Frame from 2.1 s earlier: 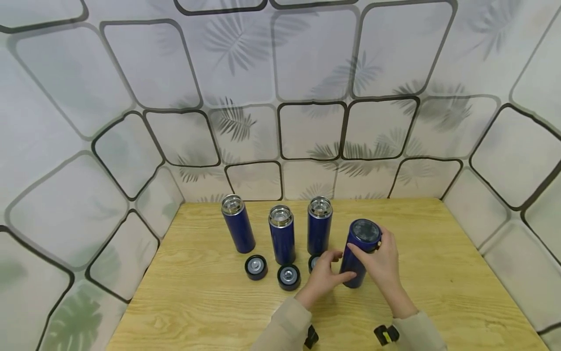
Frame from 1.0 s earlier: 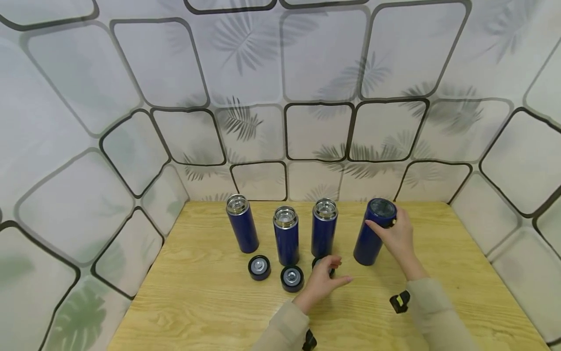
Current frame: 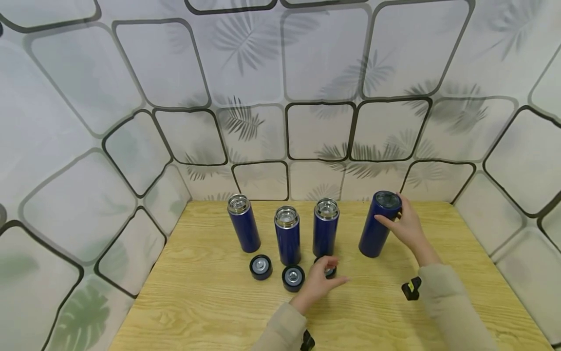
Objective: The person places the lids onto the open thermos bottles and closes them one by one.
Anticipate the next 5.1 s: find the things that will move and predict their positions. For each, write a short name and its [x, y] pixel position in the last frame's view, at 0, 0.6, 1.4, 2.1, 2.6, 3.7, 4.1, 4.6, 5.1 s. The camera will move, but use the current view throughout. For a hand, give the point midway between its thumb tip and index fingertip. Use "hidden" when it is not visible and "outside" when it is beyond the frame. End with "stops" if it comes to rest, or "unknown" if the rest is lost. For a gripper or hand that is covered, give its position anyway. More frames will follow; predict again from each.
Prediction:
navy blue thermos lid: [325, 267] [325, 267] [325, 267] [325, 267] [324, 268] [326, 268] [336, 269] [347, 270] [354, 274]
left hand: [343, 268] [326, 269] [296, 273] [285, 278] [283, 278] [284, 279] [289, 276] [301, 272] [312, 259]
right hand: [387, 204] [375, 241] [347, 266] [332, 267] [325, 268] [326, 268] [336, 268] [349, 268] [356, 271]

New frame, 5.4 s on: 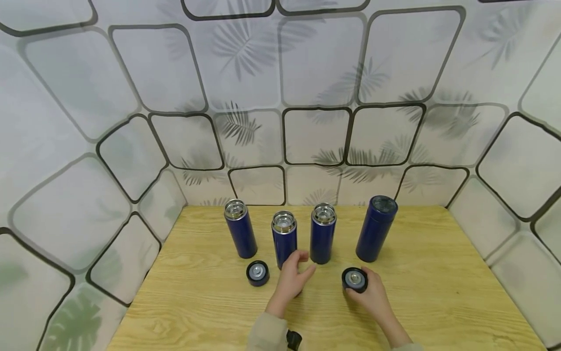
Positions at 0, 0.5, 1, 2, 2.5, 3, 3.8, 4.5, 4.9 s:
navy blue thermos lid: [354, 280] [356, 281] [356, 280] [359, 282] [361, 279] [365, 271] [371, 259] [377, 251] [377, 250]
navy blue thermos bottle with steel rim: [322, 234] [322, 234] [322, 234] [323, 233] [322, 234] [324, 238] [332, 258] [337, 265] [339, 268]
left hand: [313, 259] [315, 249] [317, 240] [321, 223] [323, 223] [325, 227] [333, 247] [339, 256] [342, 258]
right hand: [355, 277] [357, 278] [357, 278] [361, 280] [362, 277] [367, 271] [374, 259] [379, 253] [380, 248]

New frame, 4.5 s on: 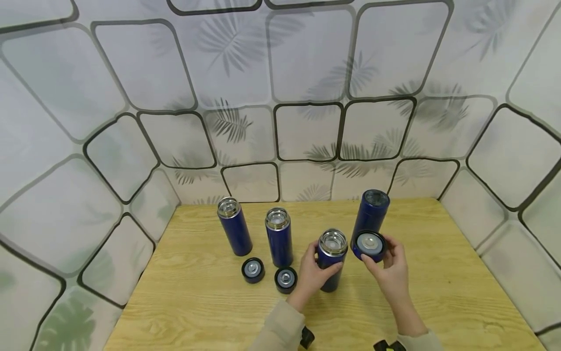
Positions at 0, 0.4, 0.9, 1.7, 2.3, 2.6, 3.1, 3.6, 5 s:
navy blue thermos lid: [369, 246] [370, 245] [369, 244] [372, 240] [365, 235] [358, 233] [349, 234] [341, 237] [334, 240]
right hand: [372, 247] [372, 243] [374, 245] [373, 238] [363, 232] [358, 232] [348, 232] [338, 236] [328, 237]

